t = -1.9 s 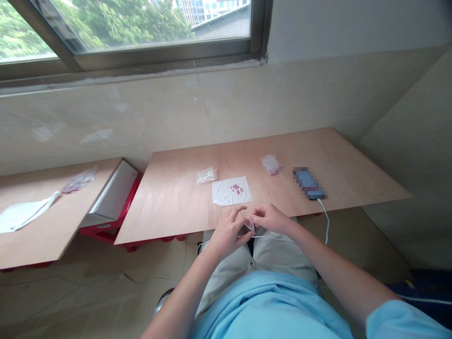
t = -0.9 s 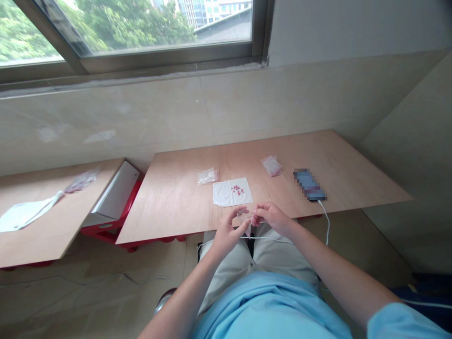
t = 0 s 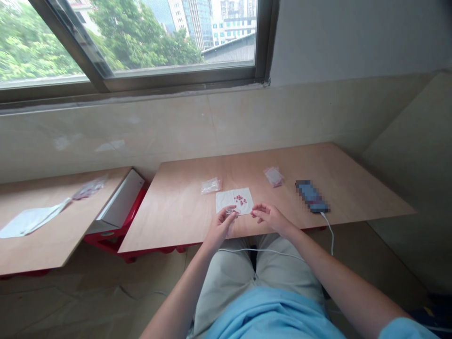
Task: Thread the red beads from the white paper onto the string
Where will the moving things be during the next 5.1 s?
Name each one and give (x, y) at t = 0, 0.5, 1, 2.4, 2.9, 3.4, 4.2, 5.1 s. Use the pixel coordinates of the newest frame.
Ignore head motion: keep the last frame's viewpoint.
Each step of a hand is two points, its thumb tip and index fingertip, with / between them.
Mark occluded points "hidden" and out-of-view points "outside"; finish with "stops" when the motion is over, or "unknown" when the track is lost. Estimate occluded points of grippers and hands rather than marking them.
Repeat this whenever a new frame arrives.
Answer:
small clear zip bag: (230, 216) (229, 201) (231, 199) (219, 184) hidden hidden hidden hidden
small clear zip bag: hidden hidden hidden hidden (271, 175) (267, 166) (251, 237) (248, 242)
left hand: (235, 213)/(237, 208) (232, 207)/(233, 198) (232, 204)/(234, 196) (221, 187)/(218, 178) (223, 188)/(217, 175) (219, 186)/(217, 178) (249, 230)/(248, 237) (249, 235)/(248, 243)
right hand: (253, 213)/(253, 211) (236, 206)/(234, 191) (237, 205)/(234, 191) (243, 192)/(242, 185) (272, 170)/(268, 169) (276, 163)/(276, 164) (247, 231)/(248, 231) (248, 235)/(252, 237)

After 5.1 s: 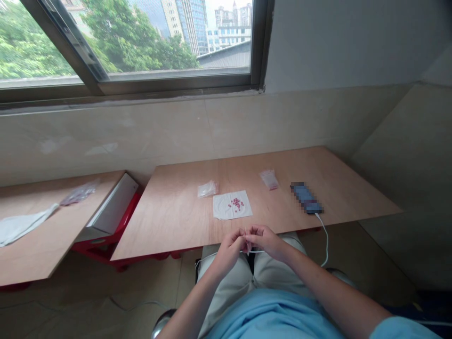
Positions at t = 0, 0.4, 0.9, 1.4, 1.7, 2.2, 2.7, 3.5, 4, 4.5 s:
small clear zip bag: (247, 245) (249, 244) (251, 246) (249, 237) (253, 236) (250, 234) (246, 233) (234, 227) (223, 201) (227, 201)
left hand: (248, 238)/(247, 246) (249, 238)/(248, 245) (250, 239)/(250, 246) (244, 237)/(243, 243) (255, 245)/(250, 224) (257, 243)/(252, 223) (251, 234)/(247, 221) (239, 223)/(237, 215) (225, 207)/(226, 199) (228, 206)/(229, 199)
right hand: (247, 238)/(251, 240) (249, 238)/(253, 242) (251, 239)/(255, 242) (252, 236)/(256, 237) (254, 234)/(257, 236) (255, 228)/(259, 232) (255, 225)/(252, 221) (254, 220)/(255, 207) (228, 212)/(231, 191) (228, 211)/(231, 193)

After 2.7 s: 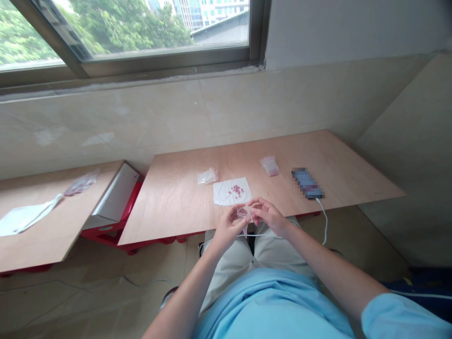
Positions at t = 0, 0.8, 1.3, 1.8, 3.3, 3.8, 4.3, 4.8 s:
small clear zip bag: (244, 218) (232, 212) (222, 188) (225, 188) (213, 174) hidden hidden hidden
small clear zip bag: hidden hidden hidden hidden (264, 164) (265, 161) (240, 202) (243, 230)
left hand: (249, 219)/(245, 207) (237, 208)/(235, 201) (224, 193)/(224, 186) (226, 192)/(227, 186) (217, 178)/(211, 168) (211, 173)/(209, 168) (243, 211)/(243, 216) (244, 218)/(247, 232)
right hand: (253, 210)/(250, 207) (252, 206)/(253, 193) (227, 198)/(229, 178) (226, 198)/(229, 180) (265, 162)/(261, 161) (266, 161)/(269, 163) (247, 205)/(247, 208) (243, 228)/(246, 231)

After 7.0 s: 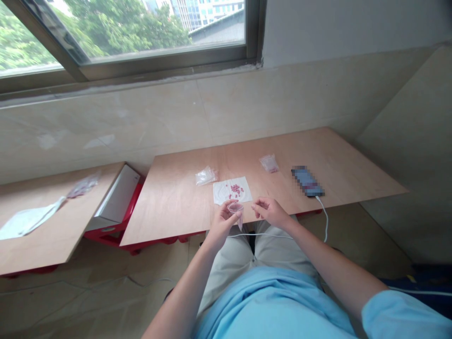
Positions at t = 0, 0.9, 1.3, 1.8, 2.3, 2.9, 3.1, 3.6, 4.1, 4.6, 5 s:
small clear zip bag: (237, 213) (225, 190) (223, 184) (206, 173) (213, 175) hidden hidden hidden hidden hidden hidden
small clear zip bag: hidden hidden hidden hidden hidden (261, 160) (262, 161) (263, 165) (249, 219) (248, 221) (248, 227)
left hand: (240, 213)/(237, 202) (227, 195)/(226, 188) (229, 191)/(226, 183) (203, 162)/(209, 167) (216, 177)/(211, 169) (217, 178)/(207, 166) (215, 176)/(203, 165) (227, 191)/(229, 191) (253, 219)/(251, 230) (251, 219)/(249, 229) (247, 224)/(249, 234)
right hand: (252, 207)/(254, 212) (228, 198)/(228, 180) (228, 197)/(229, 180) (230, 195)/(230, 180) (229, 196)/(228, 181) (265, 160)/(261, 156) (267, 159)/(264, 159) (269, 164)/(269, 167) (248, 215)/(249, 218) (246, 216)/(247, 220) (248, 218)/(249, 223)

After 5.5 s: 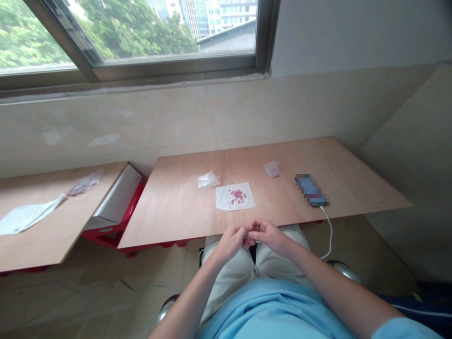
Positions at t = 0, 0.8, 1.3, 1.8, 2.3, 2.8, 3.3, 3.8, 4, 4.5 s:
small clear zip bag: (249, 239) (252, 237) (252, 237) (254, 236) (255, 234) (253, 229) (252, 225) (240, 222) (225, 213) (226, 195)
left hand: (248, 230)/(253, 243) (252, 235)/(254, 243) (253, 232)/(252, 245) (254, 233)/(257, 241) (254, 230)/(255, 239) (260, 240)/(255, 215) (258, 233)/(256, 216) (240, 212)/(240, 209) (225, 204)/(226, 201) (233, 200)/(231, 194)
right hand: (249, 234)/(252, 232) (252, 233)/(253, 231) (252, 234)/(254, 237) (256, 231)/(258, 234) (255, 229)/(258, 232) (259, 228)/(261, 229) (261, 222)/(264, 225) (261, 214)/(263, 219) (259, 212)/(261, 214) (233, 207)/(235, 183)

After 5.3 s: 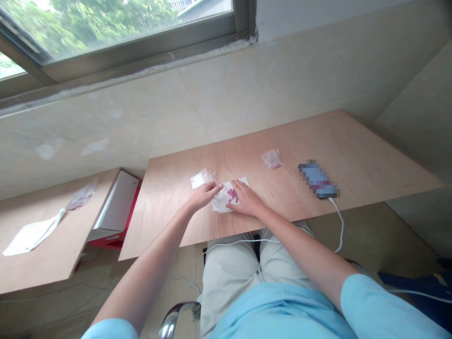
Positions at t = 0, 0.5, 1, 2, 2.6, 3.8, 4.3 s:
small clear zip bag: (216, 193) (212, 191) (224, 192) (210, 177) hidden hidden hidden
small clear zip bag: hidden hidden hidden (266, 157) (263, 159) (245, 244) (244, 245)
left hand: (223, 187)/(224, 189) (215, 180)/(222, 185) (227, 200)/(225, 191) (211, 183)/(208, 172) (208, 182)/(199, 169) (243, 235)/(244, 238) (247, 233)/(246, 241)
right hand: (227, 206)/(230, 182) (227, 204)/(230, 183) (228, 203)/(228, 185) (225, 203)/(227, 183) (265, 155)/(261, 153) (243, 240)/(244, 234) (243, 247)/(247, 238)

